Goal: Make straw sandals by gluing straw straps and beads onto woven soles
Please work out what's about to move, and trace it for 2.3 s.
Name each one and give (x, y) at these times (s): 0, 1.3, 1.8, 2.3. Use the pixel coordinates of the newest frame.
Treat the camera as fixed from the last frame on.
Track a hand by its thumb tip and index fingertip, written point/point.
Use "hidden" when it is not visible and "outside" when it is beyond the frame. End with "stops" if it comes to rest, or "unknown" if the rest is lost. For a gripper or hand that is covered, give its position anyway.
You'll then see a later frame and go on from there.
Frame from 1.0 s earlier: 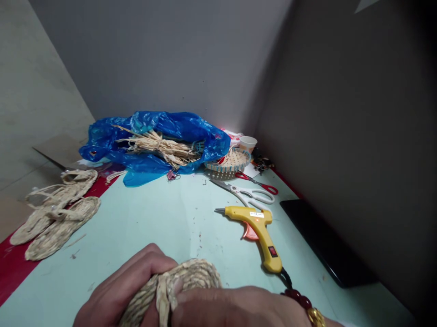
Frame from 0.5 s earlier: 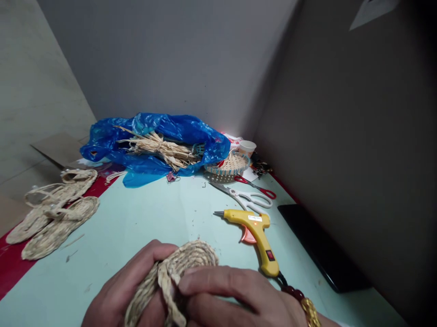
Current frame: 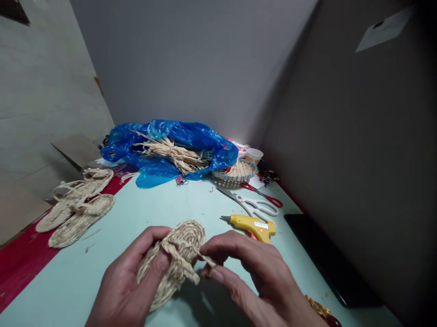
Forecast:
woven straw sandal with braided strap: (172, 262) (208, 227) (206, 246) (202, 249)
right hand: (210, 273)/(203, 254) (214, 238)/(217, 236) (220, 259)/(209, 247) (217, 259)/(204, 251)

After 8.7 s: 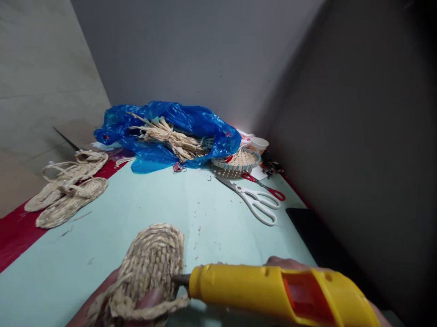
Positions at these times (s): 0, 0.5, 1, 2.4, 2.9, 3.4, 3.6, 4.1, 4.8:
woven straw sandal with braided strap: hidden hidden (153, 276) (153, 282) (113, 281) (147, 257) (159, 248) (178, 246) (189, 267)
yellow hot glue gun: hidden hidden (311, 265) (274, 251) (252, 217) (228, 221) (224, 217) stops

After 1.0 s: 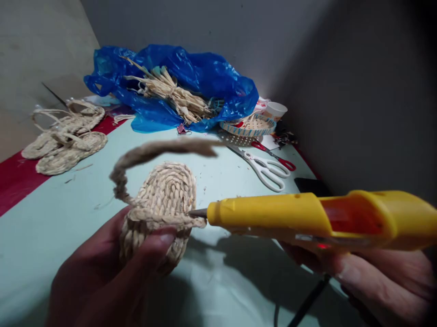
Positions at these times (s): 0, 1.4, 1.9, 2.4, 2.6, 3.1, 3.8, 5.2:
woven straw sandal with braided strap: (159, 218) (159, 224) (115, 214) (151, 197) (165, 190) (185, 193) (200, 208) (179, 212)
yellow hot glue gun: (328, 221) (285, 208) (263, 178) (236, 182) (231, 179) stops
left hand: (172, 222)/(163, 203) (180, 221)/(160, 189) (124, 218)/(116, 192) unknown
right hand: (316, 257)/(281, 234) (302, 234)/(271, 234) (281, 173)/(257, 192) (247, 180)/(263, 204) (285, 153)/(275, 181) (260, 248)/(256, 251) (233, 216)/(231, 221) (219, 224)/(215, 225)

